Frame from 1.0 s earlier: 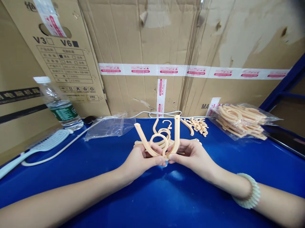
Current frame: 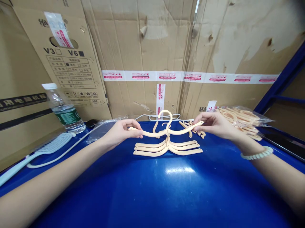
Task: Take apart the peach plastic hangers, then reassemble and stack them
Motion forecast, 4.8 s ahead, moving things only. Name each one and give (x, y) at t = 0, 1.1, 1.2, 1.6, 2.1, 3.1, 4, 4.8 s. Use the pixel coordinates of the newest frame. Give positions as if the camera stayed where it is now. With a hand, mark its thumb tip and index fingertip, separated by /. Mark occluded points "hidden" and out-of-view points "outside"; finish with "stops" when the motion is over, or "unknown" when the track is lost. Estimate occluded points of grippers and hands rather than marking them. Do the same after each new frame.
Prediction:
peach plastic hanger: (167, 132) (169, 153) (169, 152) stops
left hand: (144, 133)/(141, 132) (141, 157)/(140, 159) (140, 156)/(140, 158) (141, 155)/(141, 158) (143, 154)/(140, 157) (146, 154)/(141, 157) (146, 155)/(142, 157) (148, 156)/(153, 151)
right hand: (193, 130)/(194, 127) (200, 161)/(203, 155) (199, 160)/(202, 154) (199, 156)/(203, 155) (204, 155)/(206, 155) (200, 152)/(204, 152) (192, 150)/(192, 144) (190, 155)/(186, 147)

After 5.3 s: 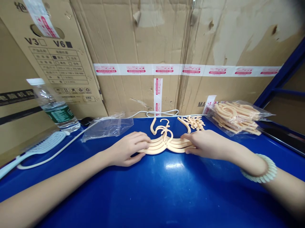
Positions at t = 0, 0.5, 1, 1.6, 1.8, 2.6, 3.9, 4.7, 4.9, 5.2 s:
peach plastic hanger arm: (152, 126) (152, 126) (152, 126) (152, 126) (152, 126) (147, 129) (147, 146) (151, 153) stops
peach plastic hanger hook: (166, 120) (166, 120) (166, 120) (166, 120) (166, 120) hidden (175, 134) (177, 136) (177, 136) (177, 139)
left hand: (144, 153)/(152, 151) (144, 149)/(150, 151) (143, 150)/(149, 150) (137, 136)/(142, 136) (140, 128)/(142, 128) (157, 119)/(155, 115) (148, 149)/(148, 147) (154, 157)/(153, 155) (155, 155)/(155, 155) (156, 152)/(156, 155)
right hand: (187, 149)/(186, 143) (187, 146)/(184, 140) (185, 134)/(181, 123) (195, 116)/(192, 113) (188, 114)/(184, 111) unknown

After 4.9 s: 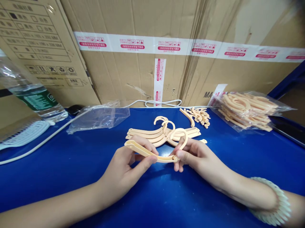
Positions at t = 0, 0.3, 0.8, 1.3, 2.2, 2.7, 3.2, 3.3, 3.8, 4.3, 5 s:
peach plastic hanger arm: (149, 155) (150, 153) (150, 157) (146, 150) (139, 140) (136, 137) (134, 137) (136, 137) (139, 141) (144, 146) (142, 146)
peach plastic hanger hook: (184, 134) (184, 137) (184, 142) (180, 136) (153, 127) (151, 125) (151, 125) (152, 126) (154, 135) (157, 143) (157, 138)
peach plastic hanger arm: (190, 117) (190, 117) (190, 117) (190, 117) (188, 115) (192, 115) (177, 119) (171, 121) (183, 128) (178, 142) (189, 145)
left hand: (154, 155)/(154, 157) (155, 152)/(155, 155) (155, 159)/(156, 162) (153, 143)/(150, 143) (157, 150)/(148, 143) (156, 147)/(147, 137) (155, 149)/(147, 141) (156, 151)/(147, 142) (159, 162)/(150, 149) (163, 171)/(154, 157) (164, 168)/(151, 154)
right hand: (172, 150)/(177, 154) (171, 154)/(176, 158) (169, 156)/(176, 159) (171, 148)/(172, 157) (200, 120)/(187, 123) (196, 115)/(192, 116) (198, 119)/(190, 120) (193, 125)/(186, 128) (174, 145)/(170, 144) (167, 162)/(163, 164) (162, 171)/(169, 160)

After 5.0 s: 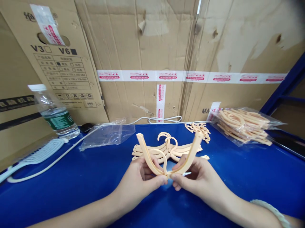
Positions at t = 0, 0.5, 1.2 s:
peach plastic hanger arm: (149, 161) (139, 153) (151, 168)
peach plastic hanger hook: (162, 154) (170, 137) (168, 138)
peach plastic hanger arm: (191, 160) (184, 161) (189, 166)
left hand: (170, 182)/(157, 169) (146, 149)/(142, 149) (146, 169)/(143, 173)
right hand: (168, 185)/(174, 175) (187, 166)/(189, 162) (202, 167)/(199, 169)

